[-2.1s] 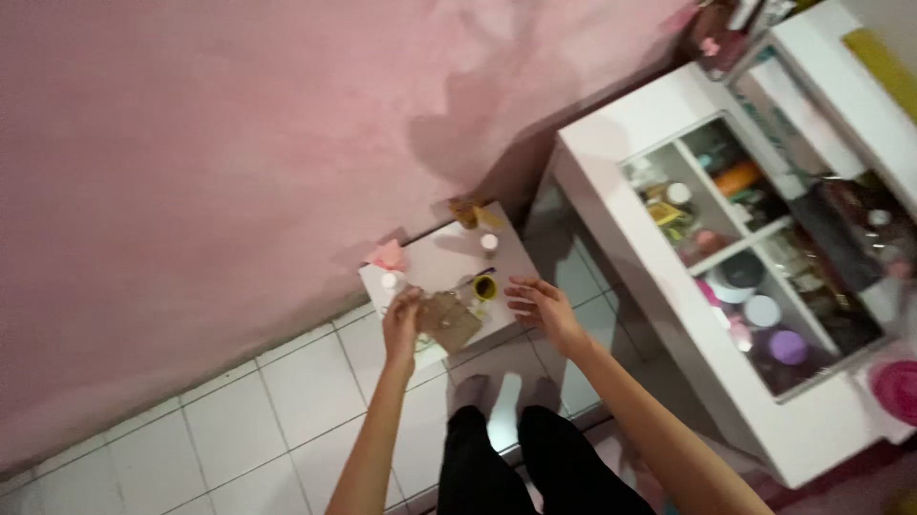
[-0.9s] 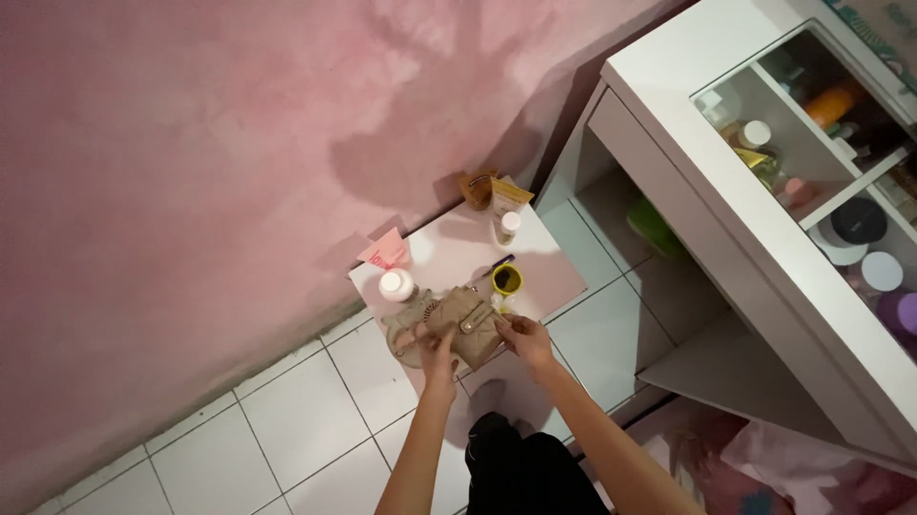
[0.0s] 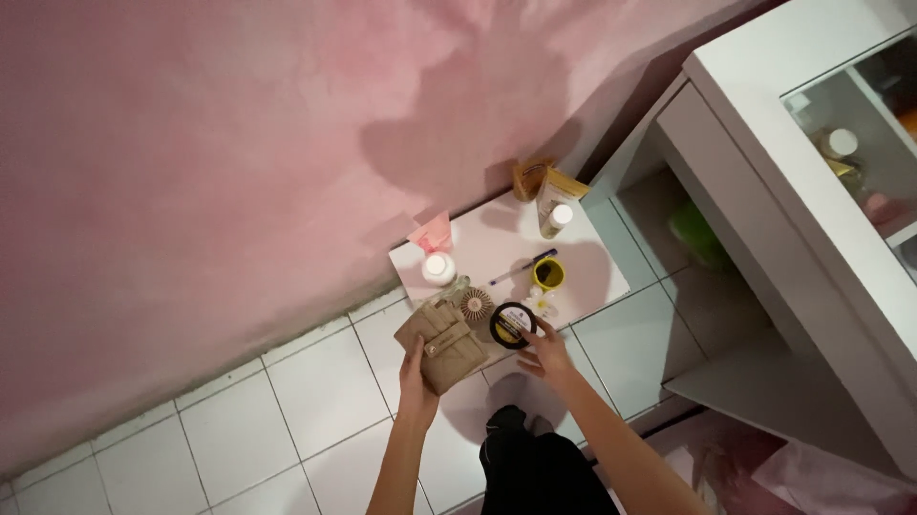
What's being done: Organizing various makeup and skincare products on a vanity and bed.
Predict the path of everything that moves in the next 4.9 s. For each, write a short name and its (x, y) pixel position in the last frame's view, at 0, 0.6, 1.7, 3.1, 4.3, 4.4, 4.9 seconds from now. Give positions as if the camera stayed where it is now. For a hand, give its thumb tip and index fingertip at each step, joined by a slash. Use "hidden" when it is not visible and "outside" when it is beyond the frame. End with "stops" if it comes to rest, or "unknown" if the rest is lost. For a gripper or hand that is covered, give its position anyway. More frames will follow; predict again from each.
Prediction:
beige wallet: (441, 345) (447, 333) outside outside outside outside outside
round jar with black and yellow lid: (513, 325) (522, 333) outside outside hidden hidden hidden
left hand: (418, 340)/(427, 334) (416, 325)/(429, 321) (811, 218)/(804, 223) outside outside outside outside
right hand: (523, 332)/(534, 318) (526, 334)/(534, 332) outside outside outside outside outside

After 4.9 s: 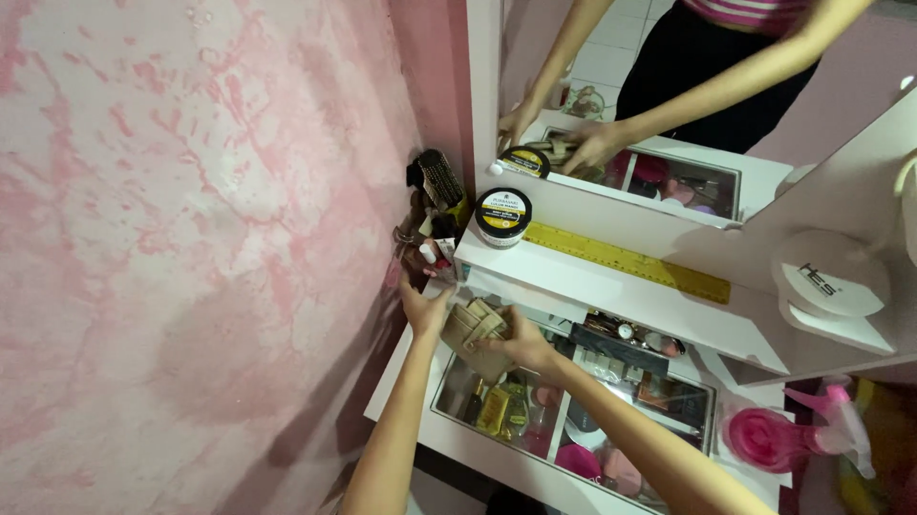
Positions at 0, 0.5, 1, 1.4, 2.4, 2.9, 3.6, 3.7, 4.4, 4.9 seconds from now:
beige wallet: (480, 336) (472, 338) (474, 345) (464, 327) stops
round jar with black and yellow lid: (503, 215) (503, 215) (503, 215) (503, 215) (513, 223) (533, 235) (545, 233) (545, 233) (546, 240) (524, 232)
clear makeup organizer with cosmetics: (428, 252) (426, 258) (433, 256) (424, 264) (414, 292) (445, 220) (468, 200) (471, 199) (477, 203) (477, 203)
left hand: (453, 285)/(406, 264) (455, 277)/(400, 259) (460, 279)/(403, 260) (452, 279)/(397, 265) (440, 312)/(394, 298) (474, 240)/(419, 217) (497, 220)/(445, 194) (501, 220)/(450, 194) (490, 269)/(478, 237) (507, 289)/(501, 258)
right hand: (482, 344)/(495, 316) (477, 346)/(494, 323) (476, 322)/(472, 306) (488, 278)/(470, 264) (498, 247)/(502, 211) (519, 267)/(524, 227) (526, 263)/(534, 227) (526, 262)/(534, 226) (531, 273)/(536, 231) (508, 265)/(551, 199)

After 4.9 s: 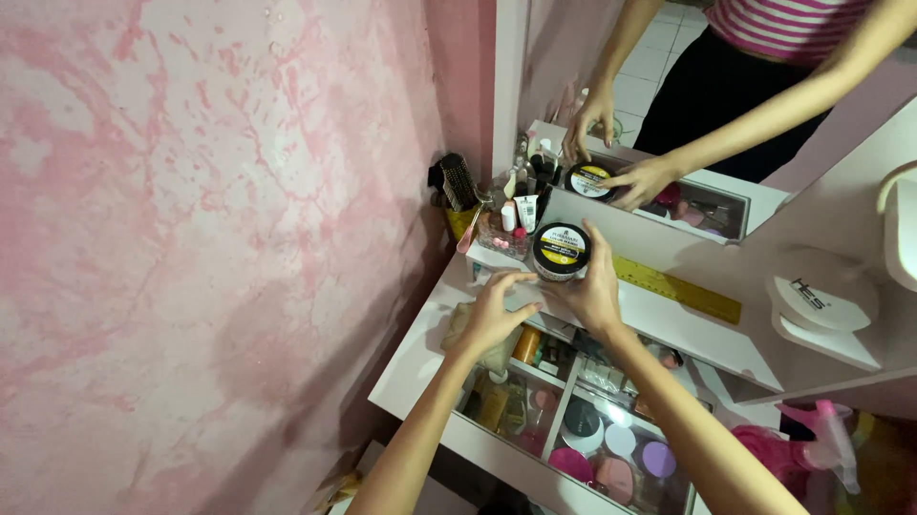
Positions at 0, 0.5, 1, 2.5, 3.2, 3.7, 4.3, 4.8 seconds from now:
beige wallet: (477, 338) (477, 338) (477, 338) (501, 336) (546, 336) (710, 275) (713, 251) (678, 234)
round jar with black and yellow lid: (560, 250) (558, 238) (557, 242) (585, 236) (585, 236) (585, 236) (591, 240) (586, 259)
left hand: (538, 308)/(533, 275) (562, 305)/(538, 259) (553, 297)/(531, 258) (485, 340)/(464, 311) (504, 357)/(501, 314) (589, 289)/(594, 260) (609, 268)/(623, 229) (601, 288)/(613, 259)
right hand: (541, 283)/(591, 219) (559, 308)/(599, 238) (542, 272)/(576, 230) (512, 358)/(533, 327) (552, 367)/(576, 333) (685, 316)/(732, 299) (689, 285)/(734, 263) (660, 264)/(698, 241)

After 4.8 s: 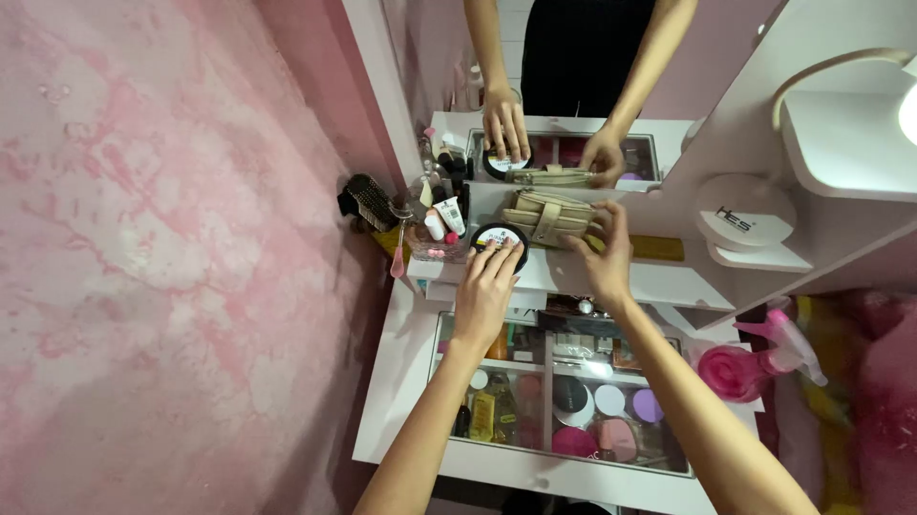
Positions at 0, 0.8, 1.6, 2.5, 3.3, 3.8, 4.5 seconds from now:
beige wallet: (549, 220) (511, 218) (537, 211) (504, 228) (479, 243) (470, 243) (467, 264)
round jar with black and yellow lid: (499, 248) (494, 253) (498, 260) (537, 240) (524, 248) (513, 245) (500, 292)
left hand: (516, 277)/(519, 244) (511, 284)/(515, 249) (517, 285)/(462, 244) (490, 297)/(464, 251) (476, 290)/(455, 260) (470, 289)/(446, 262) (430, 484)/(408, 462)
right hand: (566, 236)/(593, 204) (537, 235)/(555, 213) (546, 231)/(564, 216) (485, 263)/(507, 260) (512, 287)/(522, 286) (510, 290)/(518, 287) (459, 479)/(456, 467)

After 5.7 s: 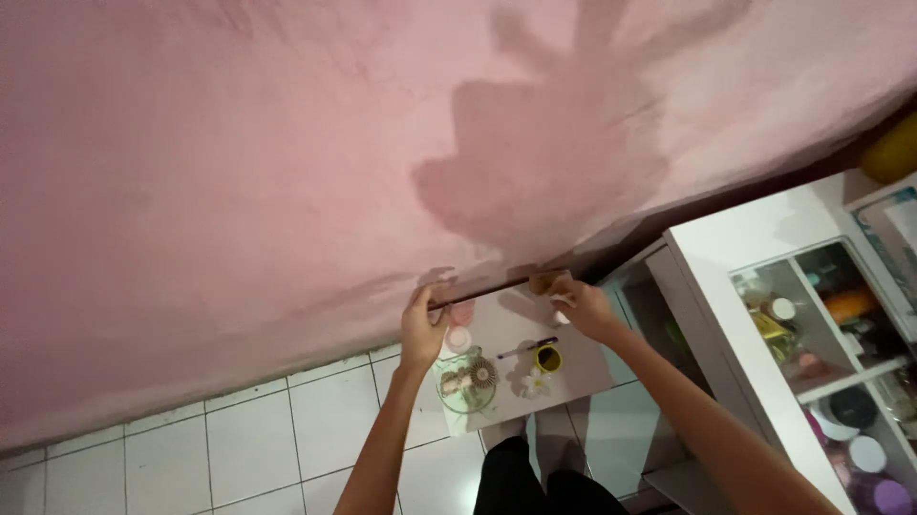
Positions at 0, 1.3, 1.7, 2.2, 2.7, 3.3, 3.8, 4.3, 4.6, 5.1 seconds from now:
orange lotion tube: (543, 283) (537, 261) (647, 265) (831, 277) outside outside outside outside outside outside
pink Lavojoy tube: (458, 310) (473, 298) (548, 265) (761, 261) (777, 253) (840, 206) (846, 199) (907, 182) (890, 186) (916, 183)
left hand: (452, 304)/(448, 286) (471, 289)/(474, 283) (555, 252)/(555, 243) (829, 238)/(850, 227) (851, 235)/(869, 230) outside outside outside outside outside
right hand: (554, 300)/(554, 288) (554, 276)/(550, 248) (709, 264)/(708, 250) (915, 274)/outside outside outside outside outside outside outside

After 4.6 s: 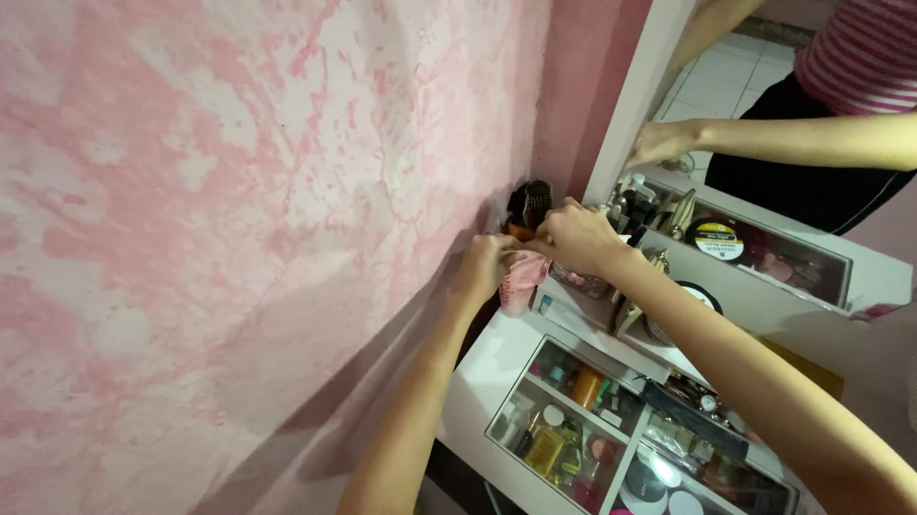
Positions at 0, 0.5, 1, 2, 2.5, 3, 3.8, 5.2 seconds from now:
pink Lavojoy tube: (521, 280) (526, 275) (528, 256) stops
pale pink pump bottle: outside outside outside outside outside outside (401, 446) (513, 304)
white tube with yellow end: hidden hidden hidden (409, 502) (405, 511) outside (439, 447) (550, 288)
left hand: (518, 253)/(523, 245) (497, 263)/(503, 240) (438, 404)/(444, 387) outside outside outside (366, 465)/(351, 445) (522, 297)/(522, 283)
right hand: (530, 248)/(542, 240) (527, 259)/(531, 247) (461, 406)/(457, 403) outside outside/(411, 506) outside (475, 435)/(458, 389) (568, 281)/(560, 257)

